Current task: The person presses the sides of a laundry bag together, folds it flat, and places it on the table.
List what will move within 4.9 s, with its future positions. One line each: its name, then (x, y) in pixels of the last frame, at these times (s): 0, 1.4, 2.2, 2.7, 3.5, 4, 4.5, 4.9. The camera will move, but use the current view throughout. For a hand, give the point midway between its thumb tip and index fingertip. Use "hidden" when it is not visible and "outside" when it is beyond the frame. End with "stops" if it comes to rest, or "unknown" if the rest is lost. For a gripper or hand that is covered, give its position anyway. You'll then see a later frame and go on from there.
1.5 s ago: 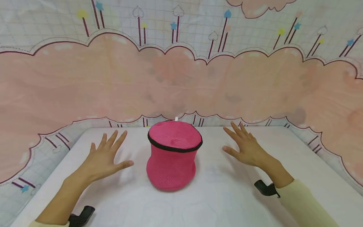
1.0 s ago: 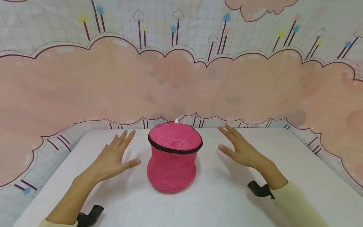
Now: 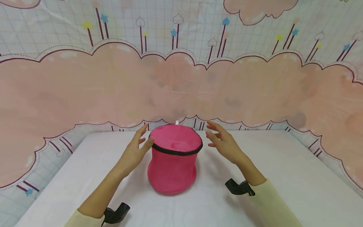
left hand: (147, 130) (156, 139) (160, 144) (161, 146) (163, 147) (162, 149) stops
right hand: (201, 127) (184, 138) (180, 142) (179, 143) (179, 144) stops

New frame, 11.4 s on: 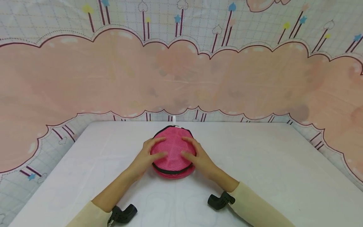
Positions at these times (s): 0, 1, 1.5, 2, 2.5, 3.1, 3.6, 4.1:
left hand: (163, 145) (166, 150) stops

